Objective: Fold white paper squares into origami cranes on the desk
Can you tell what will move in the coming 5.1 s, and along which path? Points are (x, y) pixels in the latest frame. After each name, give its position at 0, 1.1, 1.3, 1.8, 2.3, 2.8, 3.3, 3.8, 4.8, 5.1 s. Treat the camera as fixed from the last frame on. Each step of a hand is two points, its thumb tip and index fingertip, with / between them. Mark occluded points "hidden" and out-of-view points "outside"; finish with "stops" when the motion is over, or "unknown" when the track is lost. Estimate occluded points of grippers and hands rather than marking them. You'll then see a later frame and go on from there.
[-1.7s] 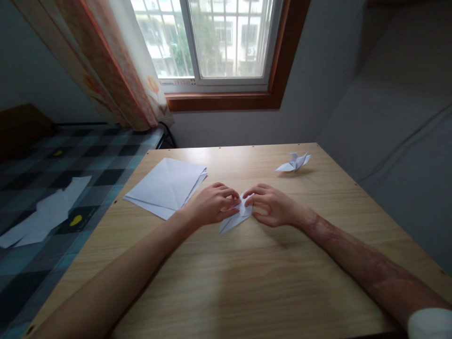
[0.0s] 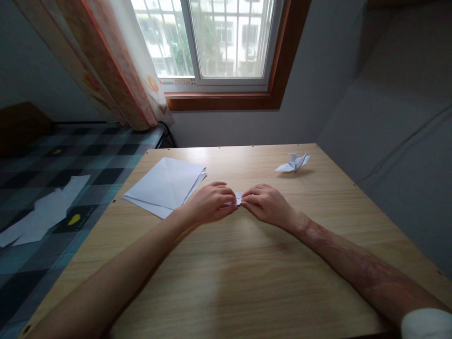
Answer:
left hand: (237, 207)/(236, 208) (237, 203)/(235, 207) (239, 203)/(235, 206) (236, 202)/(230, 208) (236, 203)/(229, 207) (236, 203)/(229, 207) (236, 203)/(230, 207) (236, 202)/(236, 193) (234, 206)/(245, 200) (231, 211)/(239, 203)
right hand: (244, 204)/(242, 207) (244, 201)/(244, 205) (244, 201)/(246, 205) (245, 198)/(246, 201) (245, 199)/(248, 203) (246, 199)/(249, 202) (253, 201)/(251, 198) (257, 202)/(252, 199) (246, 201)/(244, 196) (248, 201)/(244, 197)

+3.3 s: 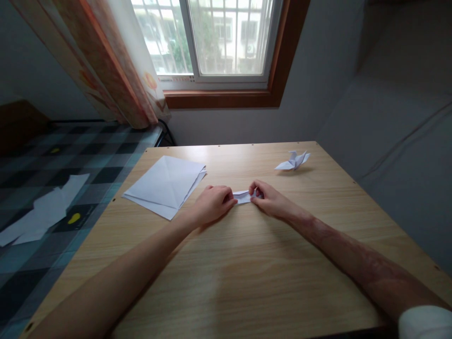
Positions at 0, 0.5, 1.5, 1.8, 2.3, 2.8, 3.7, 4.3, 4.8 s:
left hand: (236, 201)/(230, 204) (236, 200)/(236, 191) (234, 204)/(245, 198) (231, 208)/(239, 201) (232, 205)/(239, 200) (235, 205)/(241, 199) (233, 201)/(242, 199) (229, 201)/(240, 198) (229, 203)/(235, 194)
right hand: (253, 198)/(251, 195) (257, 200)/(252, 197) (246, 198)/(244, 194) (248, 198)/(244, 195) (248, 199)/(244, 196) (248, 200)/(243, 201) (248, 202)/(240, 202) (248, 204)/(239, 204) (247, 206)/(240, 203)

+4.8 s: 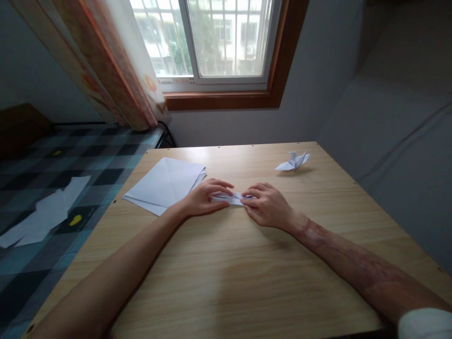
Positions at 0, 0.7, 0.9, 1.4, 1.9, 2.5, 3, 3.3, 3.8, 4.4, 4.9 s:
partly folded white origami paper: (237, 199) (238, 200) (238, 200) (239, 200) (238, 204) (244, 187) (242, 190) (242, 192) stops
left hand: (229, 204)/(235, 195) (231, 204)/(236, 204) (232, 201)/(235, 200) (234, 201)/(234, 200) (235, 204)/(236, 205) (238, 191)/(238, 185) (241, 190)/(241, 195) (240, 192)/(233, 192) (239, 193)/(238, 198) (241, 196)/(240, 200) (244, 194)/(242, 196)
right hand: (247, 207)/(240, 204) (243, 204)/(238, 203) (245, 202)/(240, 202) (246, 201)/(244, 197) (243, 205)/(242, 207) (248, 190)/(254, 190) (246, 190)/(247, 191) (243, 196)/(246, 196) (242, 197)/(241, 200) (241, 200)/(237, 198) (242, 195)/(244, 198)

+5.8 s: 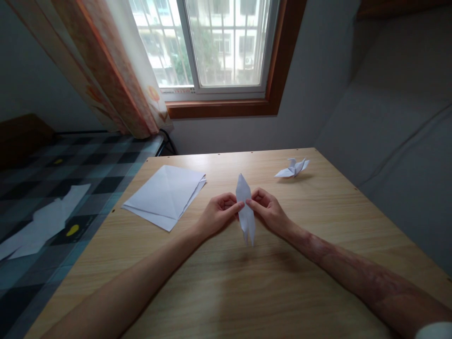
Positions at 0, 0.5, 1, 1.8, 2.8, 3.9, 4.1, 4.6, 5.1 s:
partly folded white origami paper: (245, 209) (246, 210) (247, 208) (250, 201) (250, 198) (243, 214) (243, 214) (239, 216) (238, 218)
left hand: (247, 204)/(242, 209) (248, 205)/(246, 210) (253, 216)/(251, 206) (253, 218)/(248, 202) (250, 212)/(241, 209) (243, 201)/(238, 190) (244, 202)/(241, 206) (243, 203)/(242, 209) (243, 206)/(242, 211)
right hand: (246, 201)/(252, 204) (247, 200)/(251, 193) (247, 198)/(253, 192) (251, 193)/(259, 187) (251, 192)/(263, 187) (245, 201)/(250, 198) (244, 202)/(250, 200) (242, 206)/(247, 206) (243, 206)/(248, 206)

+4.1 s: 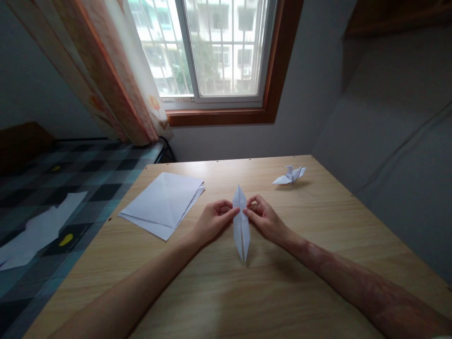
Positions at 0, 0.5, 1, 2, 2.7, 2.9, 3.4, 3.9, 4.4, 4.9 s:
partly folded white origami paper: (241, 222) (237, 224) (236, 226) (236, 221) (237, 221) (237, 221) (237, 221) (235, 218) (232, 216) (240, 219)
left hand: (243, 210)/(239, 213) (241, 211)/(241, 216) (241, 214)/(241, 218) (240, 209)/(239, 215) (240, 210)/(240, 214) (240, 209)/(240, 214) (240, 210)/(240, 215) (237, 205)/(237, 211) stops
right hand: (243, 209)/(248, 208) (241, 214)/(246, 213) (241, 213)/(246, 213) (241, 212)/(247, 210) (241, 212)/(247, 211) (241, 212)/(247, 211) (240, 213)/(247, 211) (241, 213)/(244, 211) (240, 223)/(237, 211) (245, 213)/(244, 205)

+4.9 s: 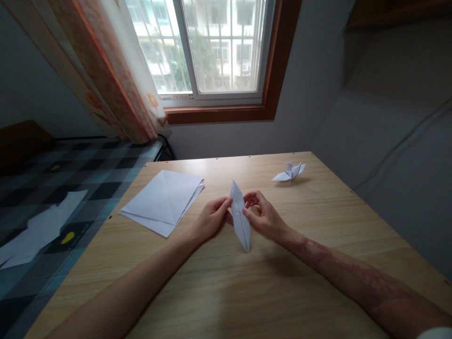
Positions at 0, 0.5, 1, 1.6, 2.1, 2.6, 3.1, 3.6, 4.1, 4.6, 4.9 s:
partly folded white origami paper: (240, 216) (243, 214) (243, 214) (238, 217) (239, 203) (233, 212) (236, 218) (233, 221) (233, 221) (235, 209) (237, 205)
left hand: (236, 200)/(238, 209) (243, 210)/(242, 208) (242, 209)/(240, 210) (241, 215)/(238, 209) (240, 209)/(244, 207) (238, 215)/(236, 211) (233, 224)/(237, 212) (234, 223)/(232, 220) (234, 228)/(232, 221) (234, 211)/(234, 210) (239, 212)/(238, 203)
right hand: (244, 210)/(244, 202) (239, 212)/(240, 203) (241, 208)/(244, 210) (240, 209)/(240, 213) (242, 208)/(243, 202) (246, 214)/(242, 214) (248, 216)/(243, 215) (242, 229)/(246, 225) (240, 219)/(238, 217) (245, 207)/(242, 200) (245, 206)/(245, 205)

